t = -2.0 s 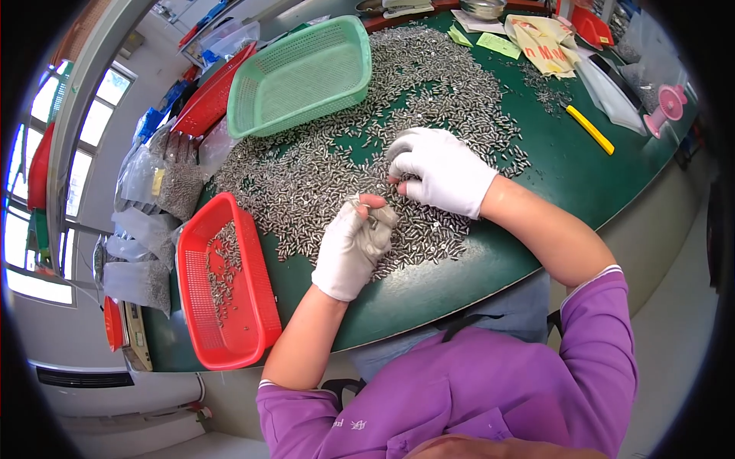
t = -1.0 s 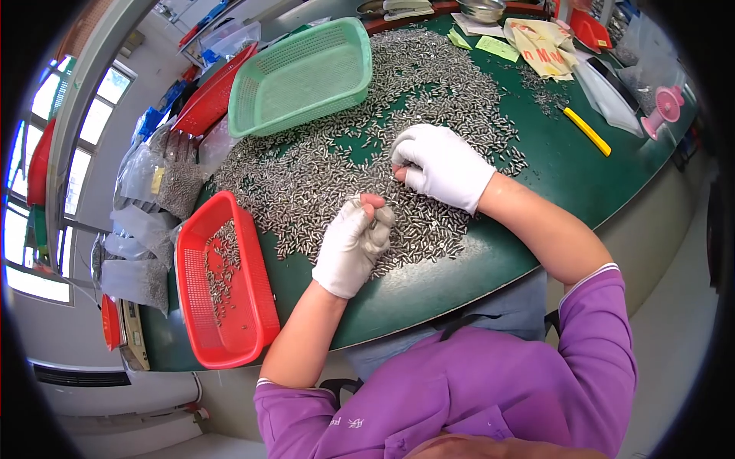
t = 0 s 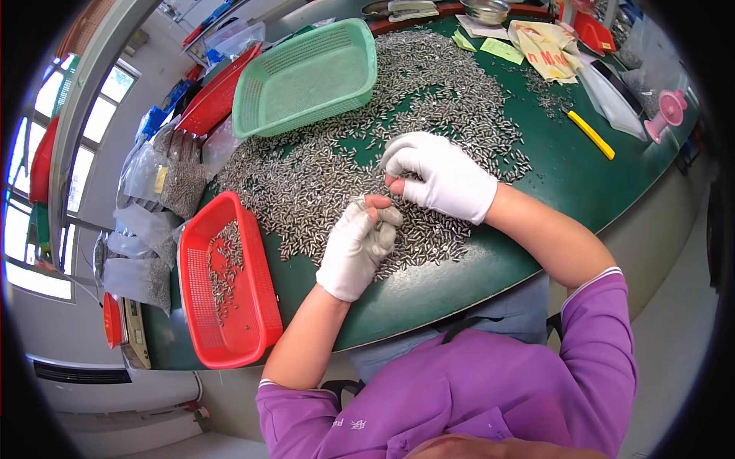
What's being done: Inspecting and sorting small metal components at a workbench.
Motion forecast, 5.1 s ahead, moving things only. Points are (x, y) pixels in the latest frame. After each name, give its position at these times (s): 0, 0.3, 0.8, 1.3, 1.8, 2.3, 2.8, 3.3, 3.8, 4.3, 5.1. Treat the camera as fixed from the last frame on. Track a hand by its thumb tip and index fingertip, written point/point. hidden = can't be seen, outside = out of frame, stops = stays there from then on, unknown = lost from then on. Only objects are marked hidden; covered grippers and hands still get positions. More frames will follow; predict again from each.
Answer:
right hand: (396, 187)/(399, 177) (394, 217)/(389, 202) (406, 190)/(407, 181) (395, 210)/(393, 198) (397, 196)/(391, 182) (395, 190)/(395, 179) (402, 198)/(397, 179) (394, 200)/(391, 191) (404, 202)/(402, 190) (396, 203)/(390, 191) (409, 189)/(406, 180)

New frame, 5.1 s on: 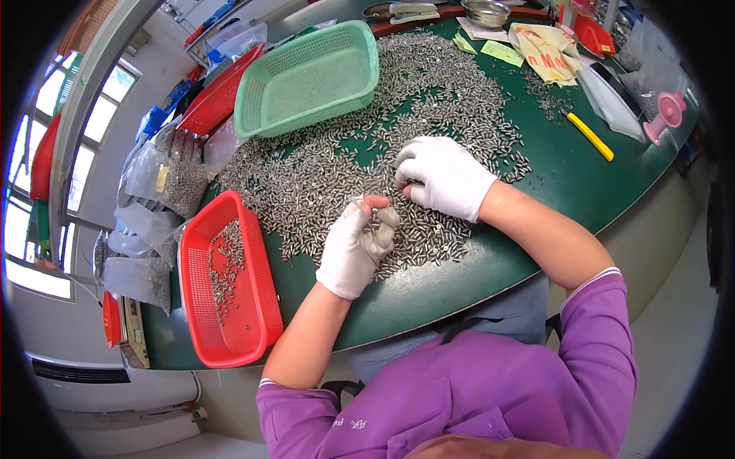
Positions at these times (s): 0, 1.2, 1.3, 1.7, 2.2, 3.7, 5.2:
left hand: (363, 201)/(380, 202) (387, 210)/(390, 203) (390, 212)/(392, 202) (385, 210)/(387, 206) (371, 204)/(383, 205) stops
right hand: (410, 190)/(407, 181) (389, 200)/(387, 198) (386, 205)/(383, 204) (385, 200)/(379, 202) (415, 188)/(416, 181) (411, 195)/(411, 187) (412, 182)/(409, 167)

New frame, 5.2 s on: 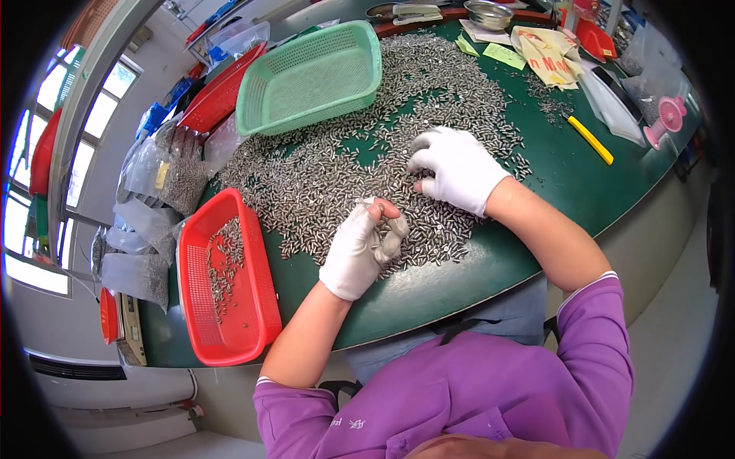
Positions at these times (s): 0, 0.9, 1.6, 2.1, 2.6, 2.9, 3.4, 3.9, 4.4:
bunch of small metal pins: (381, 212) (371, 200) (363, 201) (366, 206) (362, 207) (373, 208) (370, 207) (375, 212) (377, 209)
left hand: (377, 203)/(390, 211) (374, 199)/(386, 193) (354, 188)/(369, 195) (356, 190)/(370, 199) (353, 187)/(366, 199) (366, 197)/(376, 198) (372, 203)/(376, 208) (365, 199)/(379, 208) (369, 199)/(383, 201)
right hand: (414, 183)/(411, 168) (383, 198)/(374, 190) (468, 323)/(466, 321) (445, 298)/(442, 275) (461, 340)/(463, 332) (402, 222)/(404, 203) (392, 201)/(389, 184) (413, 186)/(415, 182) (406, 189)/(411, 181)

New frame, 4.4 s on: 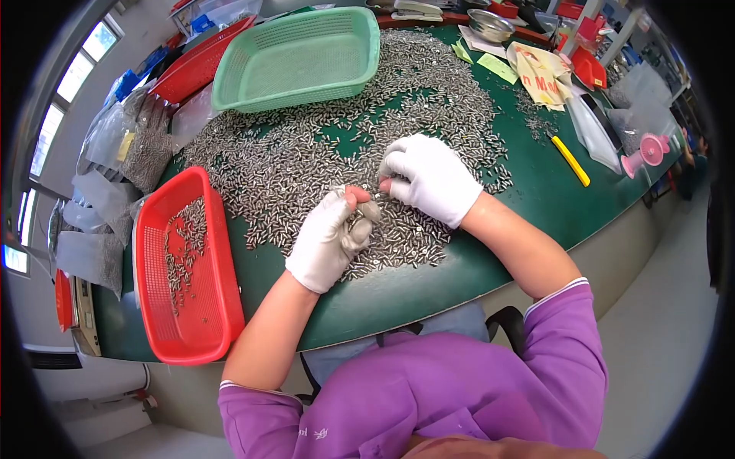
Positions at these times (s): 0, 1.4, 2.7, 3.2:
left hand: (349, 192)/(362, 196) (347, 193)/(365, 196) (367, 202)/(375, 204) (358, 197)/(368, 202)
right hand: (386, 185)/(391, 177) (389, 185)/(389, 176) (379, 206)/(378, 188) (378, 191)/(370, 173)

